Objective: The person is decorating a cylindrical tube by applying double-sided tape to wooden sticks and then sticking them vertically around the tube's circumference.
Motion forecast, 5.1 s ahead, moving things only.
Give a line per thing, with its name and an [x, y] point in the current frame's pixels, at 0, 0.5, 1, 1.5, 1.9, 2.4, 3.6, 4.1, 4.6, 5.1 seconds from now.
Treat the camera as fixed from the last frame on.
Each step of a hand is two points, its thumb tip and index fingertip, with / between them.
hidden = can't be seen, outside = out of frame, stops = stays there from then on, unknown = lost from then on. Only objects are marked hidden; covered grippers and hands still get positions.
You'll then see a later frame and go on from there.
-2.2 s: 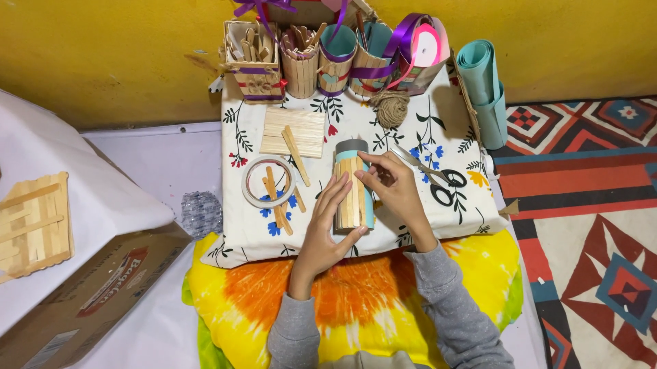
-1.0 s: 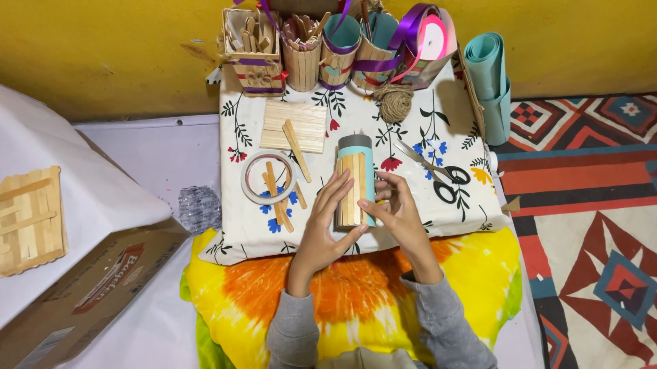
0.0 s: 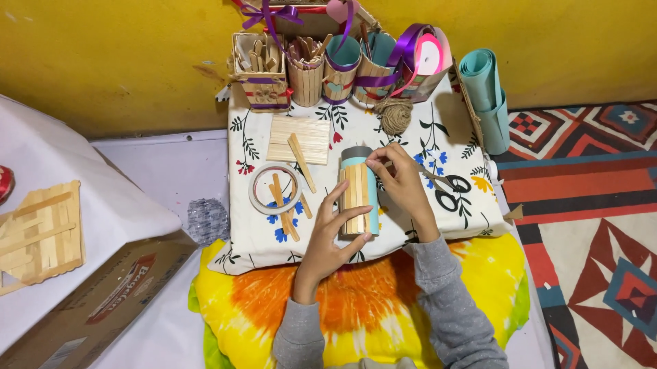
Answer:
teal tube partly covered with sticks: [358, 193] [359, 192] [361, 192] [364, 182] [379, 102] [371, 114] [367, 111] stops
double-sided tape roll: [275, 189] [275, 189] [275, 189] [275, 189] [275, 189] [275, 189] [271, 189] [271, 190] [271, 188] [260, 180]
left hand: [371, 237]/[372, 208] [371, 236]/[372, 210] [376, 238]/[355, 188] [385, 242]/[335, 170] [371, 194]/[334, 160] [363, 191]/[342, 166] [285, 193]/[275, 186] [274, 191]/[273, 190] [296, 208]/[280, 202] [271, 194]/[262, 198]
right hand: [370, 160]/[368, 159] [400, 146]/[398, 152] [394, 171]/[389, 172] [350, 203]/[358, 176] [357, 137]/[386, 86] [353, 142]/[382, 92] [299, 186]/[304, 184] [276, 236]/[293, 221] [297, 215]/[304, 212] [302, 211]/[306, 209]

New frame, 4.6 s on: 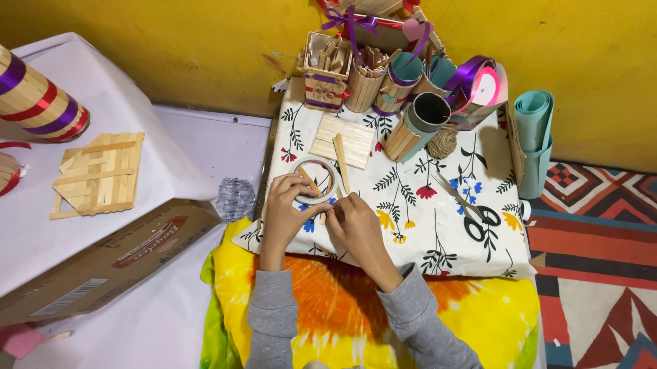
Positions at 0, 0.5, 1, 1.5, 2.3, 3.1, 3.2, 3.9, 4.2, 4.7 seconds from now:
double-sided tape roll: [313, 180] [305, 170] [302, 169] [302, 168] [314, 175] [314, 175] [312, 175] [312, 176] [373, 207] [391, 226]
wooden craft stick: hidden [328, 199] [324, 196] [327, 193] [402, 205] [403, 207] [403, 207] [410, 210] stops
left hand: [331, 205]/[316, 196] [311, 186]/[301, 188] [309, 184]/[299, 187] [308, 184]/[298, 187] [323, 196]/[313, 195] [324, 197]/[320, 191] [321, 194]/[317, 188] [314, 194]/[312, 186] [369, 236]/[367, 228] [390, 260]/[386, 203]
right hand: [328, 212]/[335, 211] [334, 209]/[337, 209] [330, 205]/[336, 205] [337, 203]/[336, 203] [421, 209]/[418, 204] [421, 209]/[418, 203] [418, 209]/[418, 200] [335, 223]/[329, 211] [391, 218]/[402, 190] [385, 246]/[395, 201]

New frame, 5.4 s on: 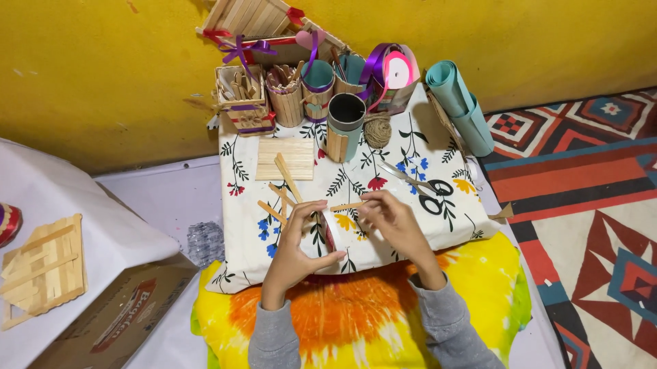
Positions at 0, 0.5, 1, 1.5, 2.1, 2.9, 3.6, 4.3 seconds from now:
double-sided tape roll: [324, 233] [325, 225] [322, 223] [324, 227] [326, 228] [322, 234] [248, 201] [248, 201]
black-handled scissors: [419, 184] [422, 187] [428, 185] [373, 205] [368, 205] [421, 186] [430, 190] [429, 188]
small piece of double-sided tape: hidden hidden hidden hidden hidden hidden [275, 193] [355, 222]
left hand: [347, 256]/[327, 208] [342, 246]/[311, 196] [338, 247]/[311, 197] [339, 254]/[323, 201] [339, 254]/[327, 203] [340, 261]/[316, 193] [288, 214]/[274, 191] [348, 249]/[352, 218]
right hand: [362, 213]/[359, 199] [434, 205]/[442, 192] [442, 209]/[453, 190] [395, 220]/[396, 202] [391, 216]/[389, 201] [432, 201]/[437, 188] [447, 206]/[449, 196] [360, 226]/[358, 224]

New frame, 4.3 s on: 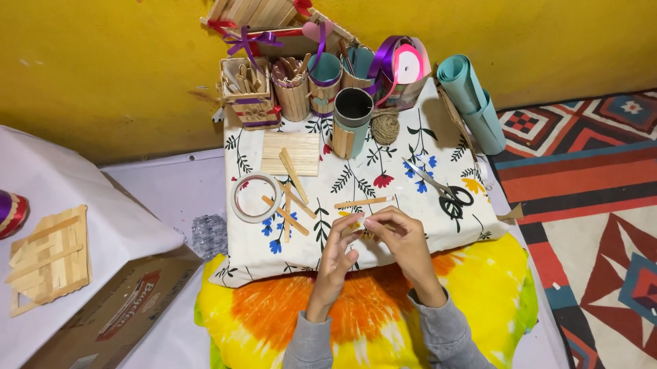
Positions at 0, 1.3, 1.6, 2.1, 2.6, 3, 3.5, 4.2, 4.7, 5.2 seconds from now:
wooden craft stick: [360, 203] [357, 202] [358, 202] [358, 203] [359, 203] [358, 203] [358, 204] [356, 187] [347, 192] [347, 200]
small piece of double-sided tape: [362, 220] [357, 200] [359, 201] [360, 202] [361, 202] hidden hidden [356, 186] [347, 192] [346, 198]
left hand: [355, 248]/[360, 216] [353, 206]/[346, 185] [355, 205]/[350, 186] [354, 204]/[353, 190] [358, 205]/[350, 191] [358, 204]/[350, 192] [357, 203]/[352, 191] [349, 181]/[347, 181] [341, 179]/[349, 180] [343, 177]/[350, 174]
right hand: [367, 224]/[366, 221] [376, 193]/[374, 191] [369, 197]/[369, 199] [370, 196]/[370, 199] [371, 196]/[371, 200] [369, 198]/[370, 199] [370, 197]/[376, 196] [363, 187]/[362, 187] [351, 193]/[353, 195] [346, 203]/[346, 201]

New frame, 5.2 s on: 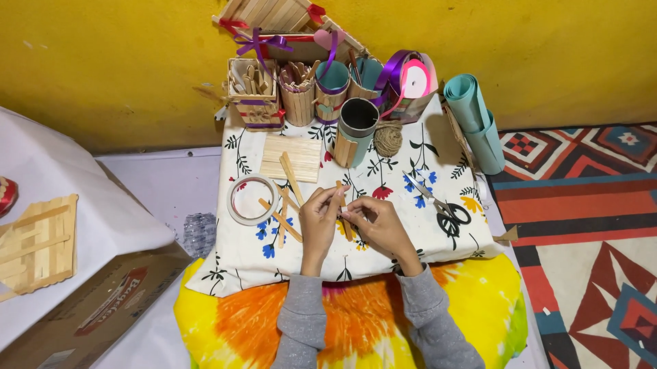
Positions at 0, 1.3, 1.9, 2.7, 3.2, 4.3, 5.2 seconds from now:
wooden craft stick: [345, 211] [349, 218] [350, 218] [349, 218] [351, 219] stops
right hand: [344, 214]/[343, 211] [349, 215]/[350, 211] [351, 215]/[351, 213] [352, 217]/[353, 214] [350, 218]/[359, 193] [355, 219]/[354, 214] [356, 220]/[357, 216]

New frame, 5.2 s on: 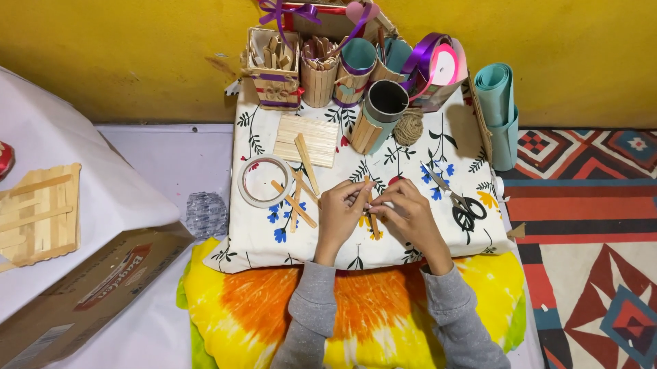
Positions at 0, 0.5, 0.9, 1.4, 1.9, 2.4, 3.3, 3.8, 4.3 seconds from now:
teal tube partly covered with sticks: [379, 117] [379, 117] [379, 117] [379, 117] [379, 117] [379, 117] [379, 117] [378, 116] [374, 189]
wooden craft stick: [372, 208] [372, 208] [371, 207] [370, 205] [374, 201] [376, 202] [402, 174] [396, 163] [403, 222]
small piece of double-sided tape: hidden hidden [372, 202] [413, 198] [415, 188] hidden hidden hidden hidden
left hand: [369, 186]/[371, 184] [370, 187]/[372, 185] [369, 187]/[374, 187] [364, 184]/[369, 180] [363, 181]/[361, 177] [366, 185]/[364, 182] [370, 173]/[361, 170] [391, 143]/[358, 101] [396, 181]/[357, 186]
right hand: [372, 208]/[373, 205] [373, 206]/[372, 204] [378, 205]/[375, 207] [419, 192]/[418, 194] [419, 190]/[417, 181] [373, 218]/[377, 196] [432, 164]/[432, 160] [419, 143]/[414, 147] [417, 195]/[413, 205]

